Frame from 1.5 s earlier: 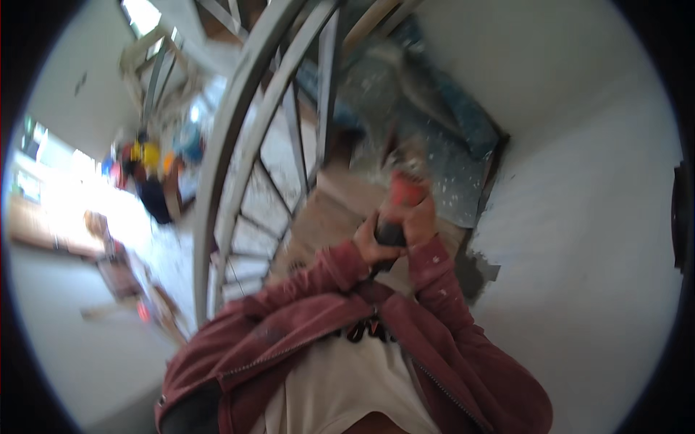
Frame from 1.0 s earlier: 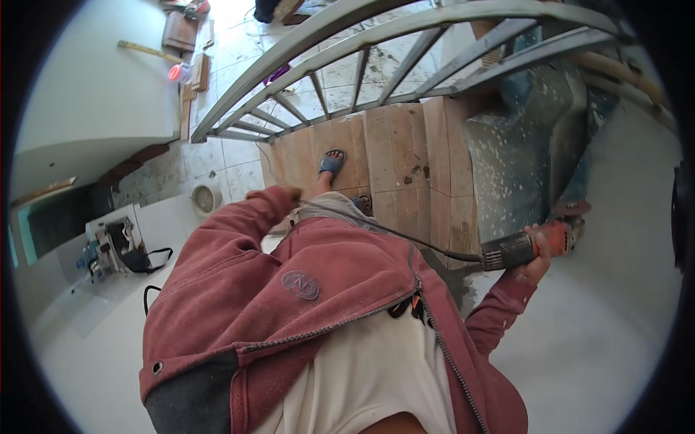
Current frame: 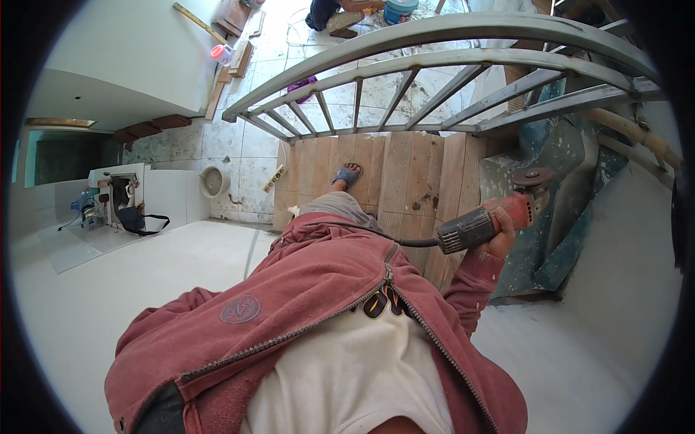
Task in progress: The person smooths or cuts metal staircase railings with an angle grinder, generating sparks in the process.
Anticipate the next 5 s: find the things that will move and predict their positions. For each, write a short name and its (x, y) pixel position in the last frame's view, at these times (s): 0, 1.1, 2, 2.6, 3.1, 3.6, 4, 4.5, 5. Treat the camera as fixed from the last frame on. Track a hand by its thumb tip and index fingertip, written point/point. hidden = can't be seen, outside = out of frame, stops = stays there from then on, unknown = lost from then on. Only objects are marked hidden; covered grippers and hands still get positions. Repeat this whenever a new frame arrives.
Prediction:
red and black corded angle grinder: (500, 217) (556, 263) (622, 188) (616, 159) (629, 145) (623, 133) (624, 130) stops
left hand: (234, 265)/(231, 272) (348, 160)/(350, 136) (601, 248)/(602, 219) (576, 220)/(591, 182) (599, 198)/(607, 167) (587, 180)/(595, 157) (593, 175)/(601, 154) stops
right hand: (500, 211)/(503, 201) (557, 260)/(566, 253) (616, 181)/(623, 182) (617, 159)/(625, 168) (627, 136)/(639, 152) (626, 123)/(637, 144) (625, 119)/(639, 143) stops

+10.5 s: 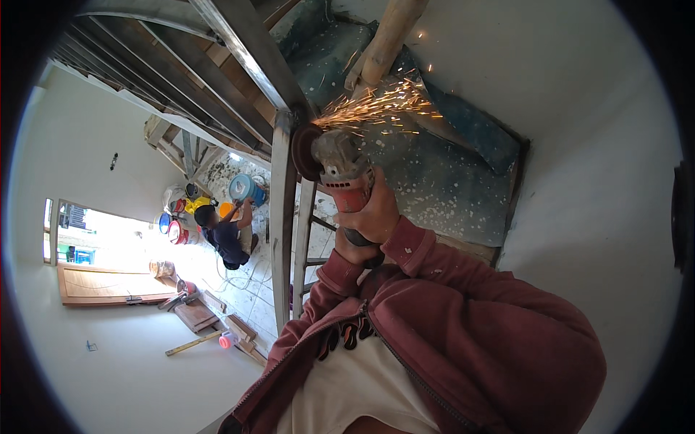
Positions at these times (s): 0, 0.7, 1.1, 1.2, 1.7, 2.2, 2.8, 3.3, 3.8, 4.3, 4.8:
red and black corded angle grinder: (347, 190) (359, 187) (365, 180) (367, 177) (370, 176) (370, 173) (368, 177) (414, 193) (433, 204) (426, 192) (377, 165)
right hand: (337, 215)/(362, 169) (352, 211)/(373, 168) (355, 205)/(372, 159) (355, 203)/(371, 155) (358, 202)/(375, 156) (353, 198)/(374, 150) (352, 203)/(376, 159) (391, 215)/(403, 180) (418, 224)/(420, 194) (410, 199)/(425, 177) (358, 180)/(392, 153)

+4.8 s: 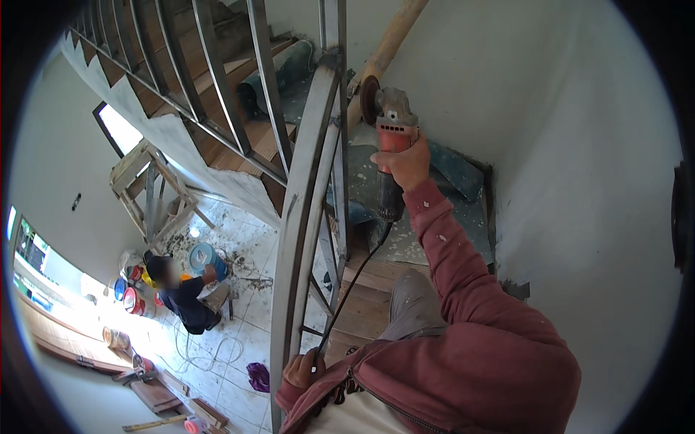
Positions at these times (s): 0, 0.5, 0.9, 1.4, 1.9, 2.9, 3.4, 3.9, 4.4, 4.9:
red and black corded angle grinder: (393, 141) (385, 118) (380, 118) (381, 122) (381, 114) (379, 111) (379, 122) stops
left hand: (322, 357)/(320, 354) (307, 331)/(305, 329) stops
right hand: (376, 155)/(404, 131) (366, 133)/(398, 111) (363, 133)/(395, 110) (364, 133)/(394, 111) (366, 129)/(396, 108) (362, 124)/(395, 102) (362, 135)/(396, 114) stops

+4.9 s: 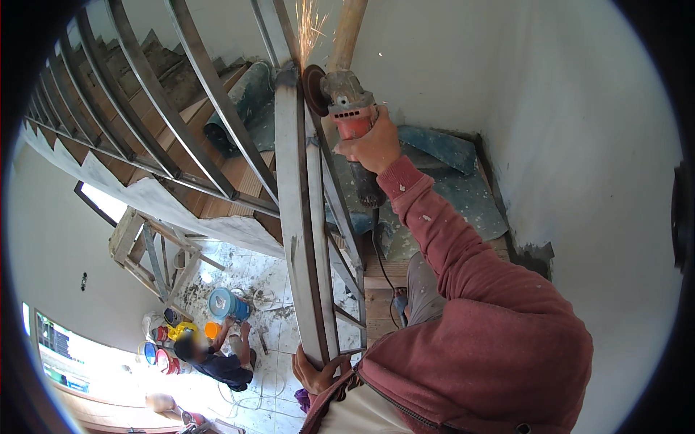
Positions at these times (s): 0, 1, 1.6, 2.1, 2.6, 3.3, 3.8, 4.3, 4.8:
red and black corded angle grinder: (353, 126) (348, 121) (365, 146) (372, 183) (368, 137) stops
left hand: (345, 361)/(340, 357) (344, 360)/(340, 357) (337, 362)/(333, 362) (397, 258)/(374, 228) (416, 205)/(399, 180) (415, 201)/(394, 175) (412, 205)/(393, 182) stops
right hand: (340, 146)/(368, 117) (336, 141)/(364, 112) (352, 165)/(378, 138) (356, 205)/(371, 169) (360, 165)/(367, 132) (355, 166)/(368, 127) (353, 170)/(367, 133) stops

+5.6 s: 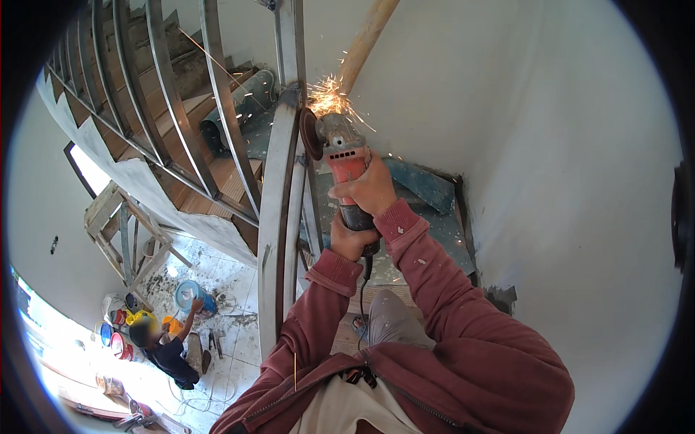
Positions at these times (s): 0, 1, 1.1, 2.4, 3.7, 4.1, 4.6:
red and black corded angle grinder: (347, 167) (346, 164) (346, 162) (338, 149) (340, 174) (342, 163) (338, 155)
left hand: (381, 234)/(365, 209) (379, 230)/(365, 205) (379, 228)/(364, 203) (371, 220)/(355, 191) (372, 236)/(362, 210) (372, 229)/(365, 203) (368, 219)/(362, 194)
right hand: (333, 193)/(356, 159) (331, 187)/(353, 153) (331, 185)/(353, 151) (327, 176)/(357, 143) (330, 196)/(358, 166) (334, 188)/(362, 160) (331, 179)/(359, 152)

